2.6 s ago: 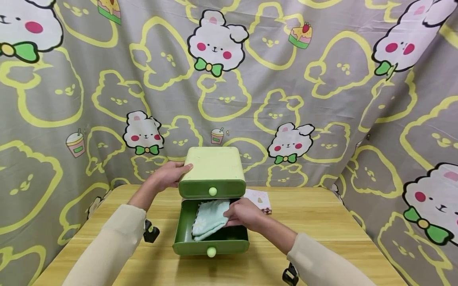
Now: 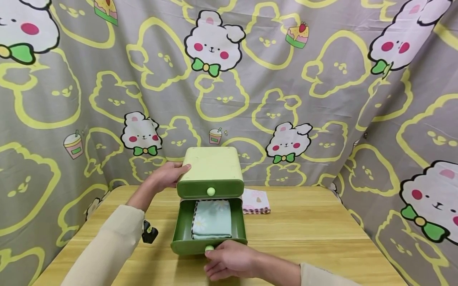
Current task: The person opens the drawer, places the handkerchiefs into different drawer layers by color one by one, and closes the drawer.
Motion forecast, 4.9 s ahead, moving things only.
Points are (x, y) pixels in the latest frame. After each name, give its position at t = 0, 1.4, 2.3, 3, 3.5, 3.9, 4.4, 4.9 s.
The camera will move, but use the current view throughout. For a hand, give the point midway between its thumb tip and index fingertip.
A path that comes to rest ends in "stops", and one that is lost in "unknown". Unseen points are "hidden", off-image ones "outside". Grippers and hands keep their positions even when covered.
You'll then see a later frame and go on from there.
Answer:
green drawer with round knob: (210, 237) (211, 208) stops
green drawer with round knob: hidden (203, 224) (210, 223) (210, 223) (211, 230) (211, 236) (211, 243) (211, 244)
right hand: (204, 262) (209, 211) (210, 229) (209, 229) (209, 239) (209, 252) (209, 267) (209, 270)

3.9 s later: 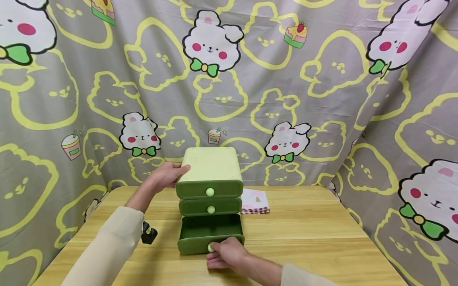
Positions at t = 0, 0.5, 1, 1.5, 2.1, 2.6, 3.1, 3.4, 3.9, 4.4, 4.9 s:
right hand: (209, 253) (208, 267) (209, 270) (220, 265) (256, 202) (271, 190) (272, 194) (268, 196) (262, 196) stops

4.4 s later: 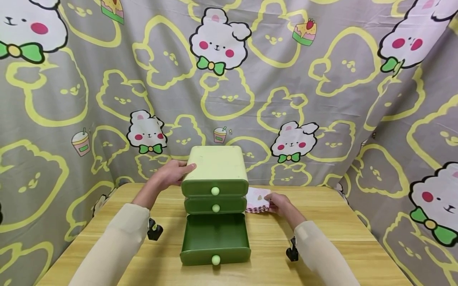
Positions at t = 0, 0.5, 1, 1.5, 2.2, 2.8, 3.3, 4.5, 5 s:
white handkerchief with red checkered trim: (258, 200) (259, 197) (263, 196) (263, 207) (233, 232) (210, 236) (214, 243) (213, 229) (215, 230)
right hand: (265, 201) (267, 199) (271, 192) (268, 200) (238, 221) (219, 227) (227, 240) (225, 228) (227, 229)

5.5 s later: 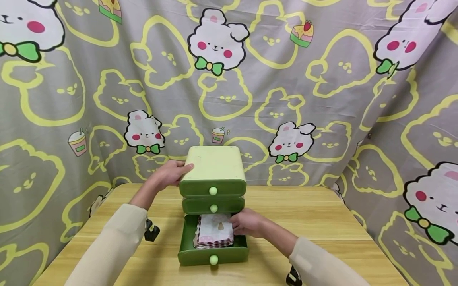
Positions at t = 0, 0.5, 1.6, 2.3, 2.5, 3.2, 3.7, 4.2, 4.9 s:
green drawer with round knob: (213, 249) (213, 249) (213, 249) (212, 238) (213, 230) (213, 222) stops
right hand: (229, 224) (219, 228) (209, 270) (209, 249) (211, 240) (212, 227) stops

